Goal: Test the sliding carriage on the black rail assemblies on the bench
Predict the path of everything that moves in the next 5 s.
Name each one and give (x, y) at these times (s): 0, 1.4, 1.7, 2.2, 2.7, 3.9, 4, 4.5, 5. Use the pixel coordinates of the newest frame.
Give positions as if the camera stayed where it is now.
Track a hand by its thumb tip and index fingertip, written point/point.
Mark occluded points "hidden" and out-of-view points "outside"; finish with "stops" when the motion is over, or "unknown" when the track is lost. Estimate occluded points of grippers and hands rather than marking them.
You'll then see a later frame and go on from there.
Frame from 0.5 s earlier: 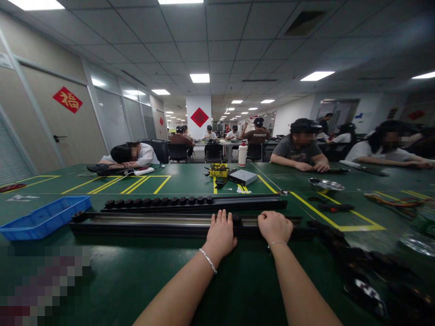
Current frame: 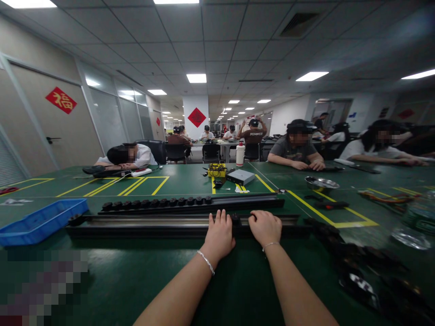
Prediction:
black roller carriage: (236, 220) (243, 217) (245, 217) (251, 216) (254, 217) (259, 217) (259, 217) (264, 218) (267, 217)
left hand: (234, 238)/(230, 216) (231, 236)/(231, 223) stops
right hand: (255, 216)/(251, 214) (239, 219)/(244, 216) (241, 220)/(245, 216) (248, 219)/(250, 215) (249, 218)/(254, 216) (256, 218)/(259, 213) (256, 218)/(261, 212) (260, 219)/(263, 218) (263, 218)/(267, 215)

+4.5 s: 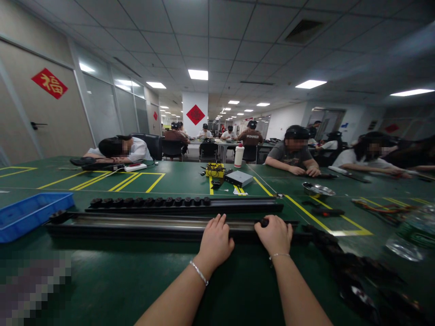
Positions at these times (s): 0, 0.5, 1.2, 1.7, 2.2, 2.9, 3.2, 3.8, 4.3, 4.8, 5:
black roller carriage: (264, 223) (268, 223) (275, 223) (277, 223) (286, 223) (294, 225) (301, 224) (304, 226) (310, 227) (320, 232) (325, 234)
right hand: (261, 224)/(263, 223) (264, 223)/(267, 220) (271, 224)/(276, 218) (272, 224)/(276, 218) (278, 222)/(289, 217) (284, 222)/(299, 220) (290, 223)/(302, 221) (296, 224)/(301, 222) (302, 224)/(309, 223) unknown

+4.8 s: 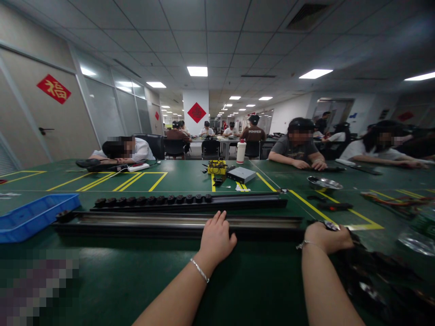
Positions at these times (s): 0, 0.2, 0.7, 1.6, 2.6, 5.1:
black roller carriage with metal top: (65, 216) (65, 216) (65, 216) (65, 216) (76, 216) hidden
left hand: (233, 234)/(230, 227) (233, 234)/(230, 227) (234, 233)/(230, 224) (147, 219)/(148, 208) (85, 215)/(66, 211) unknown

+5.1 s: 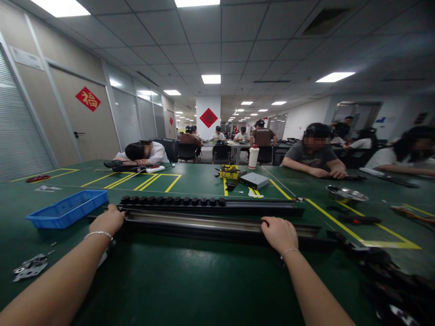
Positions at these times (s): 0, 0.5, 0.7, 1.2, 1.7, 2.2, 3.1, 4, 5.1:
black roller carriage with metal top: hidden hidden hidden (127, 212) (135, 212) (137, 213) (146, 214) (149, 215) (154, 217)

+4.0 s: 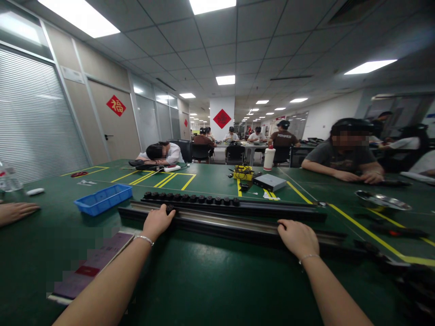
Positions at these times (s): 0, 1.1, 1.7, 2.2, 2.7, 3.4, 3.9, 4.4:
black roller carriage with metal top: (169, 210) (174, 212) (181, 212) (183, 212) (185, 213) (194, 214) stops
left hand: (174, 211)/(166, 213) (176, 213)/(170, 213) (183, 215)/(176, 216) (183, 216)/(179, 217) (185, 215)/(180, 216) (190, 217)/(189, 214) (192, 218)/(190, 212) (193, 219)/(193, 213)

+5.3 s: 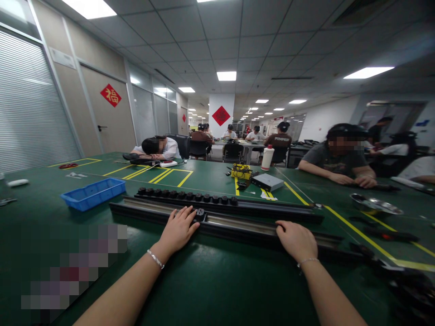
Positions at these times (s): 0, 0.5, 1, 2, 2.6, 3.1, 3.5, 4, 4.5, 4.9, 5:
black roller carriage with metal top: (200, 215) (201, 215) (205, 216) (207, 216) (212, 217) (214, 217) (215, 217) (218, 218) (228, 219) stops
left hand: (197, 223)/(197, 212) (198, 223)/(199, 212) (201, 223)/(201, 212) (206, 224)/(205, 213) (209, 227)/(209, 214) (213, 228)/(211, 214) (215, 230)/(212, 214) (216, 231)/(214, 214) (226, 233)/(224, 216) stops

